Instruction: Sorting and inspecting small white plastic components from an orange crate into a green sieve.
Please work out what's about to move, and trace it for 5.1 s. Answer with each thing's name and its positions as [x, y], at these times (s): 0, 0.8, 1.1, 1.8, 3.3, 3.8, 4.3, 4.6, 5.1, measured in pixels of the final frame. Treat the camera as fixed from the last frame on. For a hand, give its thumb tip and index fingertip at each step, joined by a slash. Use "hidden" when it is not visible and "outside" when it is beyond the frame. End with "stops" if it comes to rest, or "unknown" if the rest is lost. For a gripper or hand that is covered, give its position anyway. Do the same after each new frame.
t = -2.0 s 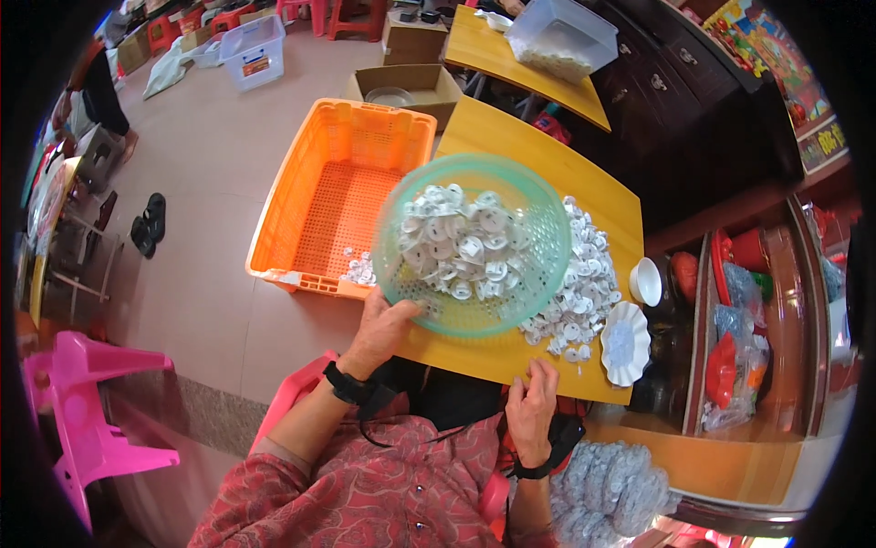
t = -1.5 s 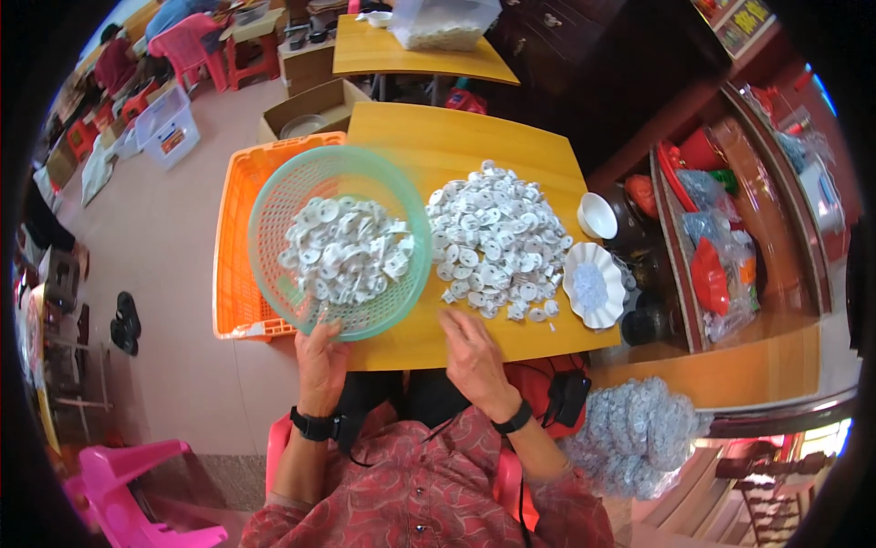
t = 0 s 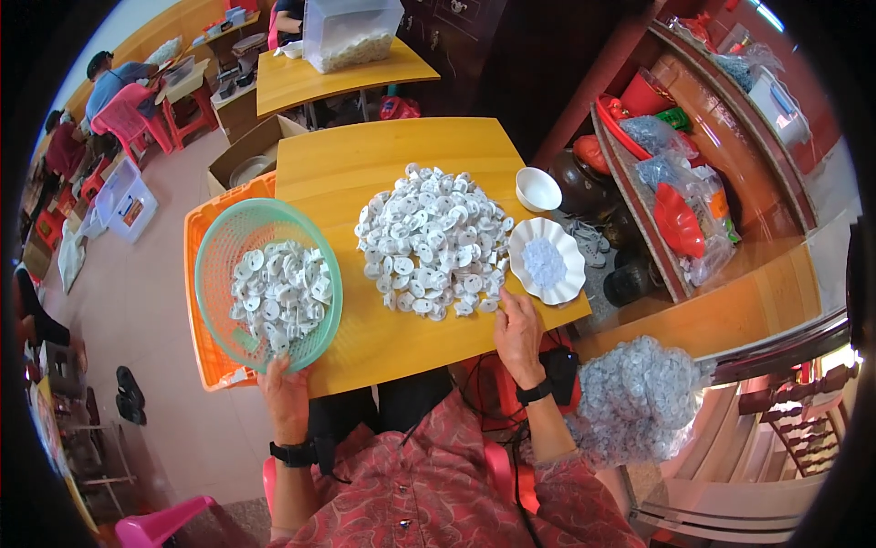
green plastic sieve: [268, 285] [275, 283] [276, 282] [330, 281] [361, 278] [356, 279] [349, 286] [358, 277] [367, 272]
batch of white plastic components: [279, 290] [285, 290] [285, 289] [326, 284] [361, 273] [358, 277] stops
left hand: [282, 357]/[272, 337] [284, 351]/[280, 332] [291, 351]/[288, 331] [316, 355]/[302, 318] [403, 324]/[312, 276] [393, 322]/[319, 272] [385, 313]/[309, 264] [376, 312]/[327, 269] [378, 304]/[334, 273]
right hand: [502, 312]/[504, 292] [523, 328]/[518, 311] [522, 331]/[518, 313] [430, 326]/[436, 300] [414, 330]/[421, 324] [412, 326]/[416, 324] [403, 338]/[412, 320] [412, 331]/[417, 317] [414, 328]/[413, 316]

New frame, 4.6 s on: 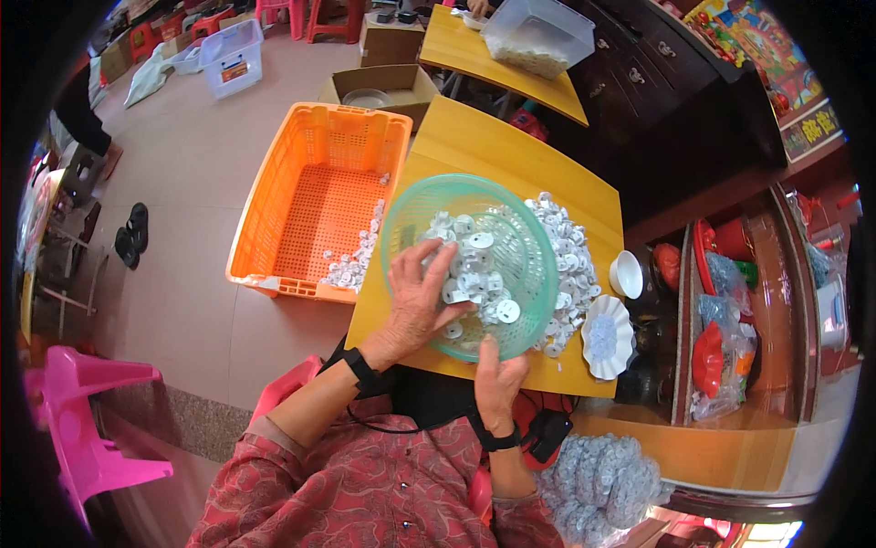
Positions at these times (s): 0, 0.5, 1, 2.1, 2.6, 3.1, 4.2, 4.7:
green plastic sieve: [468, 267] [480, 267] [457, 260] [432, 241] [438, 164] [463, 141] stops
batch of white plastic components: [468, 271] [468, 270] [438, 276] [417, 270] [424, 191] [451, 159] stops
left hand: [466, 306]/[452, 246] [474, 302]/[459, 253] [426, 291]/[399, 242] [366, 280]/[372, 266] [376, 201]/[388, 199] [428, 155]/[425, 156] [437, 308]/[439, 287] [435, 312]/[440, 291]
right hand: [488, 340]/[495, 329] [494, 339]/[495, 327] [475, 329]/[476, 311] [464, 344]/[465, 328] [522, 379]/[519, 371] [540, 385]/[537, 378] [558, 380]/[564, 370] [539, 369]/[551, 354]

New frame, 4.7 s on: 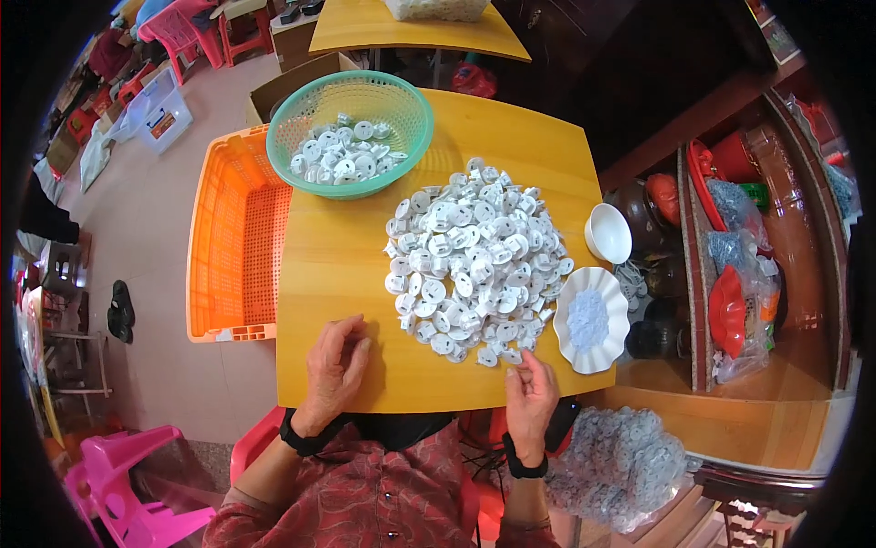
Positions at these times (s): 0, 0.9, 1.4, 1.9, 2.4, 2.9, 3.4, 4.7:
green plastic sieve: [350, 134] [350, 134] [350, 134] [350, 134] [349, 130] [348, 174] [351, 242] [311, 239]
batch of white plastic components: [346, 152] [346, 152] [346, 152] [346, 152] [347, 150] [342, 193] [345, 258] [321, 258]
left hand: [364, 341]/[360, 319] [380, 342]/[377, 313] [409, 340]/[401, 310] [312, 256]/[319, 252] [329, 163]/[334, 181] [321, 245]/[331, 218] [319, 318]/[318, 285] [291, 319]/[295, 289]
right hand: [512, 373]/[523, 352] [492, 379]/[519, 355] [481, 373]/[510, 350] [490, 377]/[516, 350] [489, 380]/[515, 354] [497, 384]/[525, 358] [429, 390]/[450, 354] [506, 392]/[534, 369]

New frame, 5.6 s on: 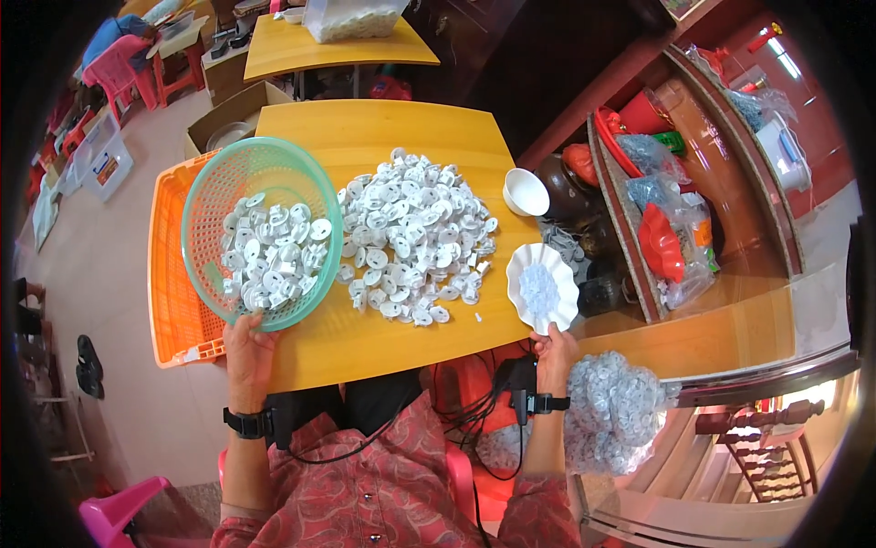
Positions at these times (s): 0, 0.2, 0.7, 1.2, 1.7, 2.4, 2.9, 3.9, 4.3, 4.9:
green plastic sieve: [261, 233] [261, 231] [264, 233] [284, 253] [206, 263] [219, 261] [219, 262] [217, 262] [219, 261] [235, 239]
batch of white plastic components: [274, 253] [274, 252] [267, 254] [280, 275] [218, 284] [229, 284] [230, 284] [229, 283] [229, 286] [236, 265]
left hand: [256, 314]/[251, 288] [254, 314]/[249, 287] [272, 307]/[264, 277] [285, 326]/[285, 308] [226, 337]/[217, 310] [226, 338]/[221, 315] [222, 335]/[220, 314] [220, 337]/[216, 314] [224, 335]/[219, 312] [231, 297]/[237, 275]
right hand: [553, 321]/[551, 328] [548, 325]/[542, 328] [554, 343]/[551, 341] [458, 359]/[463, 339] [400, 385]/[402, 359] [391, 312]/[445, 280] [427, 299]/[480, 275] [449, 237]/[489, 224] [451, 212]/[475, 210] [484, 291]/[494, 277]

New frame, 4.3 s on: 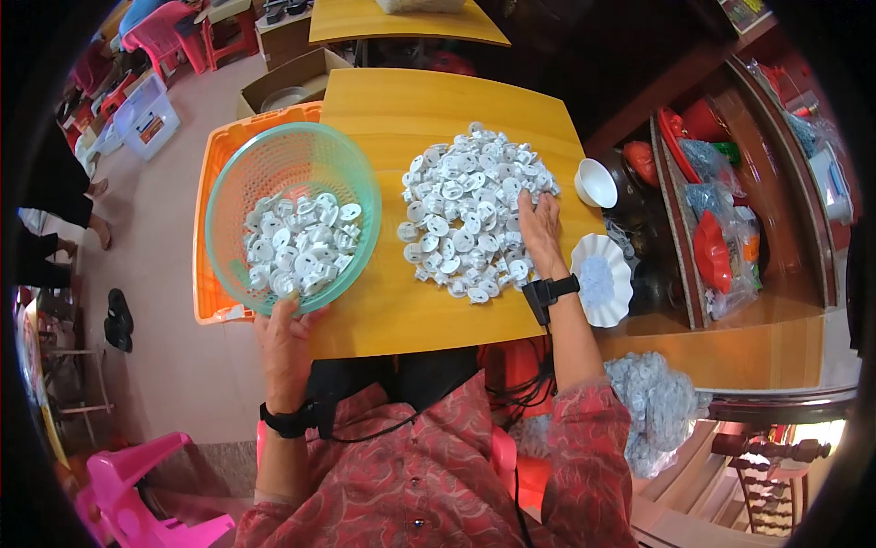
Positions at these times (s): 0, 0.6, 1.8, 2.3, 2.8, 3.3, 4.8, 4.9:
green plastic sieve: [293, 219] [313, 197] [361, 115] [361, 115] [361, 115] [363, 110] [517, 149] [518, 152]
batch of white plastic components: [301, 245] [311, 225] [357, 128] [357, 128] [357, 128] [358, 126] hidden hidden
single white plastic component: hidden hidden hidden [408, 258] [404, 273] [400, 290] hidden hidden
left hand: [290, 295]/[284, 271] [301, 257]/[307, 235] [420, 290]/[401, 259] [410, 268]/[403, 255] [403, 276]/[399, 262] [344, 133]/[348, 141] [442, 178]/[420, 126] [441, 176]/[421, 124]
right hand: [524, 193]/[545, 193] [555, 274]/[562, 262] outside/[540, 542] [515, 377]/[536, 375] [490, 361]/[499, 355] [474, 370]/[471, 346] [452, 207]/[495, 159] [451, 208]/[492, 161]

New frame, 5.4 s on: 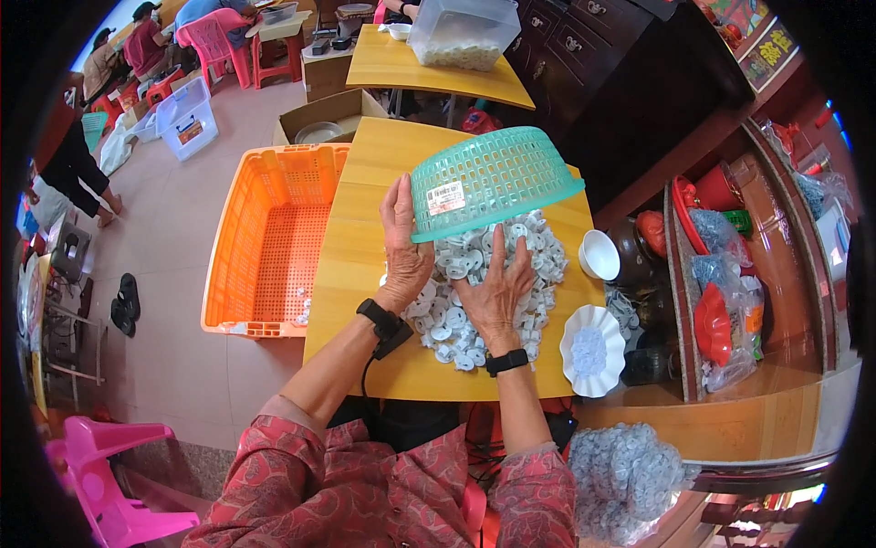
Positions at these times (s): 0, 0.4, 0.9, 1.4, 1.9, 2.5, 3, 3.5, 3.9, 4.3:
green plastic sieve: [493, 185] [478, 163] [442, 154] [385, 137] [377, 150] [391, 156] stops
left hand: [422, 220]/[406, 175] [419, 210]/[388, 173] [404, 210]/[396, 188] [377, 185]/[377, 176] [381, 170]/[378, 167] [363, 273]/[361, 266] [444, 374]/[448, 358] [443, 371]/[445, 362] [437, 371]/[440, 363] [427, 373]/[430, 365]
right hand: [460, 277]/[501, 228] [457, 275]/[501, 229] [458, 275]/[504, 232] [462, 274]/[512, 238] [461, 274]/[511, 239] [518, 292]/[546, 271] [559, 401]/[559, 397] [544, 388]/[548, 380] [533, 400]/[536, 375] [521, 404]/[526, 391]

